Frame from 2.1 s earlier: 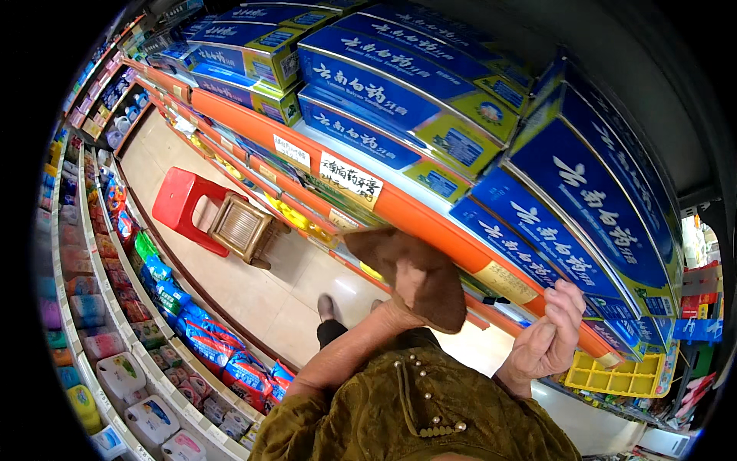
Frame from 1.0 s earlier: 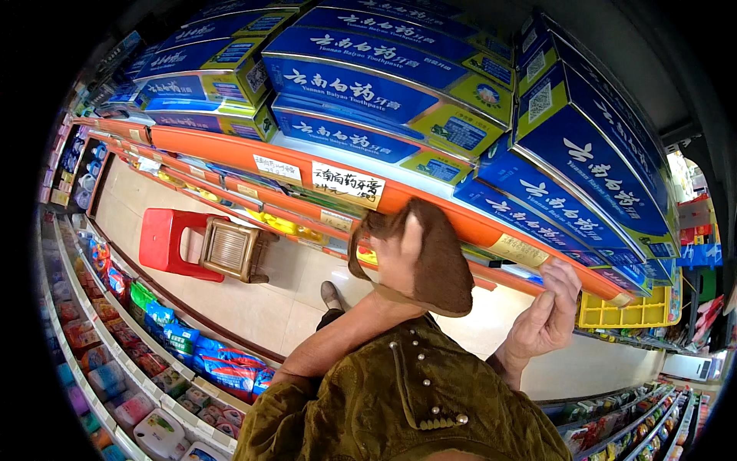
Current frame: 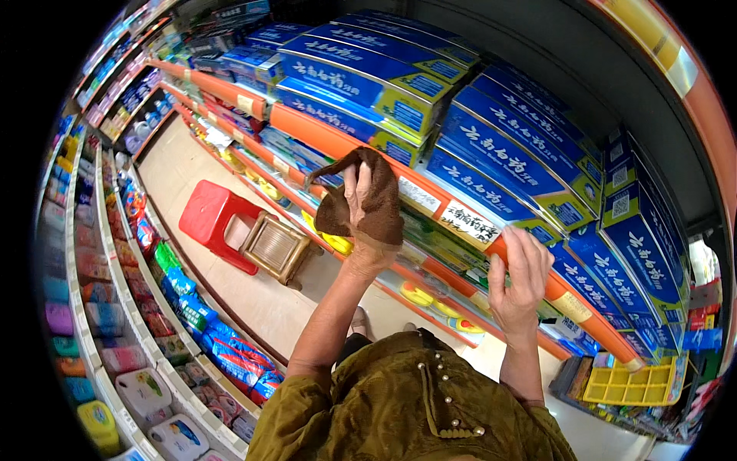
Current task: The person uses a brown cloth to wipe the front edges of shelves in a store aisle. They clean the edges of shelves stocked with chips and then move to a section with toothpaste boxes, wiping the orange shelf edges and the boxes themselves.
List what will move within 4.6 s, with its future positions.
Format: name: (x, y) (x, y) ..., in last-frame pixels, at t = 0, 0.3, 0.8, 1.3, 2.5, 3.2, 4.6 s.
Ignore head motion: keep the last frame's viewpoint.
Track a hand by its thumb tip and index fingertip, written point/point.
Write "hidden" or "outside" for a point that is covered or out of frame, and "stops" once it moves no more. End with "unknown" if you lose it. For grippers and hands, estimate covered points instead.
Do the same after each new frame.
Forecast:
brown cloth: (364, 196) (381, 202) (339, 174) (312, 157) (316, 162) (389, 207) (376, 199)
left hand: (393, 202)/(380, 165) (423, 221)/(407, 175) (372, 177)/(319, 136) (336, 149)/(314, 125) (340, 148)/(307, 122) (400, 214)/(401, 188) (410, 213)/(402, 183)
right hand: (495, 255)/(504, 231) (499, 241)/(503, 229) (513, 241)/(517, 234) (513, 238)/(516, 226) (502, 239)/(503, 221) stops

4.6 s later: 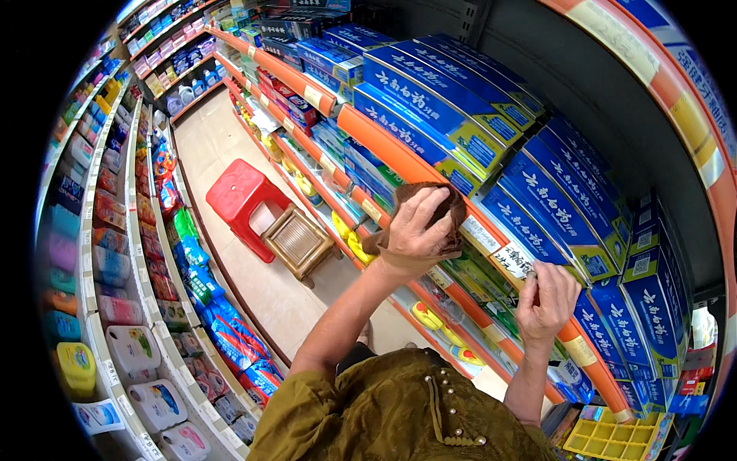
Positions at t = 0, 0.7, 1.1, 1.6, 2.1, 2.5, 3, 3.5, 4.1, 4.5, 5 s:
brown cloth: (424, 219) (285, 238) (276, 267) (260, 174) (255, 93) (281, 109) (266, 86) (270, 103) (257, 84) (276, 108) (308, 137)
left hand: (452, 238)/(452, 209) (267, 224)/(268, 197) (289, 269)/(286, 265) (279, 178)/(282, 174) (267, 83)/(268, 79) (290, 97)/(294, 88) (279, 77)/(280, 69) (285, 93)/(288, 83) (272, 83)/(271, 72) (283, 96)/(273, 103) (313, 138)/(320, 132)
right hand: (535, 276)/(539, 261) (317, 255)/(323, 248) (261, 259)/(269, 254) (253, 203)/(251, 194) (334, 121)/(335, 112) (363, 60)/(364, 50) (505, 64)/(511, 58) (507, 79)/(513, 73) (499, 80)/(507, 79) (482, 69)/(492, 69) (479, 72)/(488, 71)

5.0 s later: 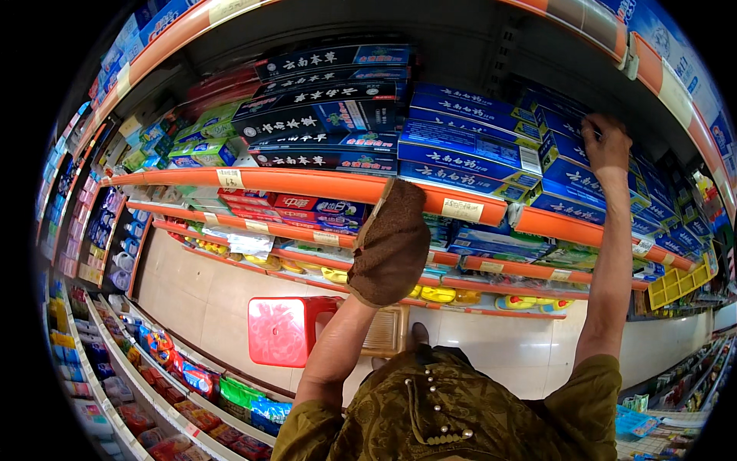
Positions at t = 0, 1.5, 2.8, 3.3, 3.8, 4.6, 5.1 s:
brown cloth: (390, 242) (339, 253) (344, 307) (262, 359) (205, 246) (188, 206) (164, 205)
left hand: (396, 240)/(404, 230) (358, 252)/(360, 231) (371, 307)/(352, 282) (256, 333)/(249, 328) (214, 222)/(206, 211) (201, 199)/(198, 186) (179, 199)/(166, 182)
right hand: (586, 124)/(586, 119) (587, 123)/(587, 119) (382, 178)/(379, 169) (282, 192)/(265, 179) (289, 191)/(264, 169) (288, 198)/(260, 175) (277, 202)/(266, 163)

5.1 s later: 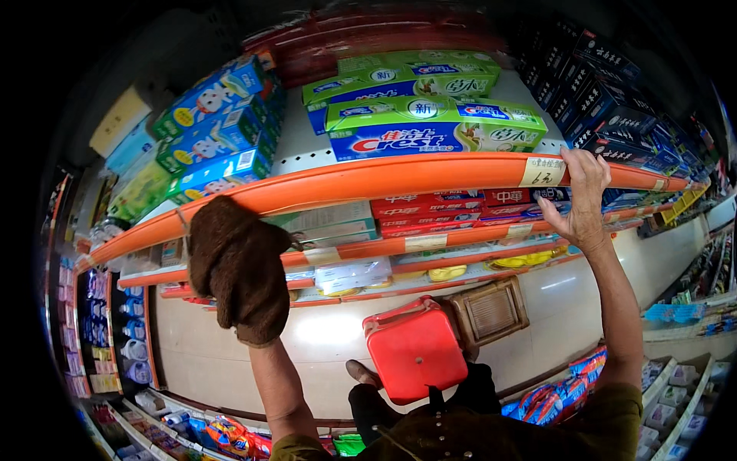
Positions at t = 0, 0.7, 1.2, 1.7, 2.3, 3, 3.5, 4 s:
brown cloth: (240, 267) (233, 267) (235, 248) (230, 246) (253, 251) (465, 216) (446, 219) (242, 251)
left hand: (269, 246)/(229, 221) (214, 228)/(204, 219) (246, 211)/(202, 205) (246, 212)/(204, 209) (264, 229)/(236, 221) (462, 203)/(458, 194) (427, 200)/(427, 191) (220, 227)/(200, 224)
right hand: (545, 199)/(562, 152) (538, 193)/(559, 157) (551, 191)/(566, 158) (568, 181)/(575, 155) (558, 174)/(565, 150) (551, 181)/(560, 151) (550, 175)/(561, 147) (559, 165)/(567, 141)

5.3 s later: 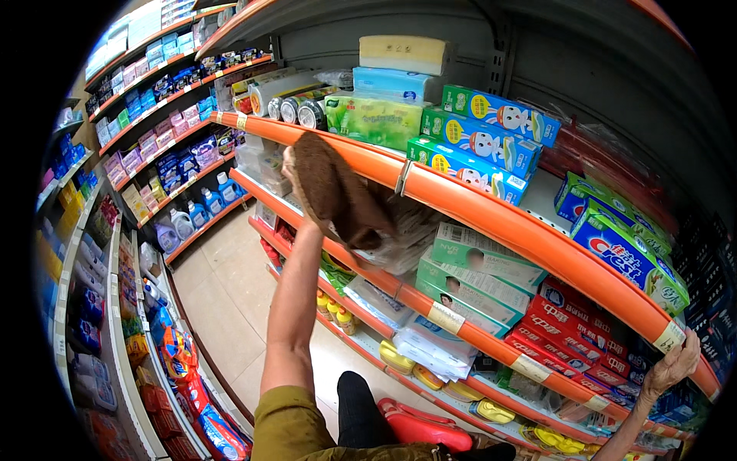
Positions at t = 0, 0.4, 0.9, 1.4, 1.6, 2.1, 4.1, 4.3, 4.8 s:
brown cloth: (336, 194) (291, 169) (383, 211) (519, 279) (578, 295) (622, 408) (694, 382) (701, 393) (666, 354)
left hand: (330, 167)/(306, 148) (306, 144)/(299, 131) (389, 186)/(382, 169) (532, 276)/(542, 252) (590, 311)/(609, 291) (622, 406)/(640, 390) (639, 291)/(666, 256) stops
right hand: (680, 347)/(690, 329) (677, 349)/(689, 329) (676, 346)/(687, 326) (672, 340)/(684, 323) (668, 342)/(684, 325) (617, 413)/(643, 395) (698, 377)/(705, 374) (707, 381)/(710, 381) (656, 357)/(673, 350)

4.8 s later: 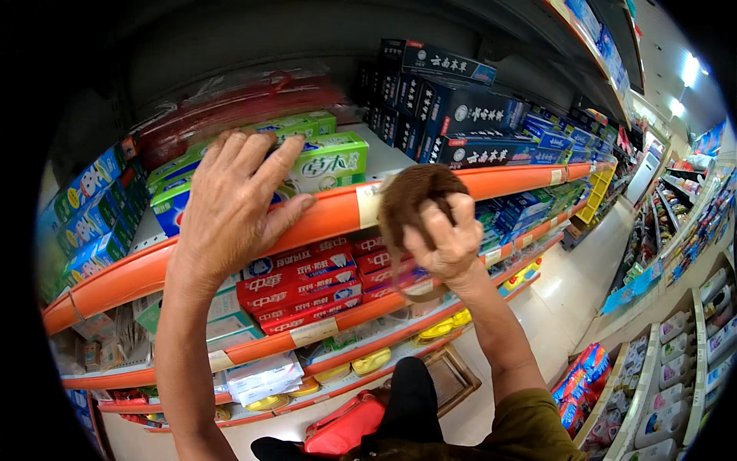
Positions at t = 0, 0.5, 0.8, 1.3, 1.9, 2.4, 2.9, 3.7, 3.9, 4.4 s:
brown cloth: (420, 210) (547, 186) (493, 192) (540, 183) (447, 199) (522, 210) (201, 249) (220, 235) (203, 244) (361, 218)
left hand: (295, 198)/(294, 138) (294, 200)/(295, 138) (288, 199)/(293, 138) (199, 209)/(195, 151) (202, 201)/(193, 159) (176, 207)/(168, 162) (151, 206)/(160, 170) (142, 219)/(173, 171) (143, 209)/(173, 175) (188, 209)/(169, 173)
right hand: (411, 222)/(422, 200) (546, 170)/(550, 173) (490, 188)/(501, 183) (537, 174)/(545, 175) (439, 202)/(450, 189) (527, 184)/(525, 182) (196, 285)/(180, 265) (213, 269)/(201, 253) (186, 280)/(173, 261) (355, 240)/(358, 219)

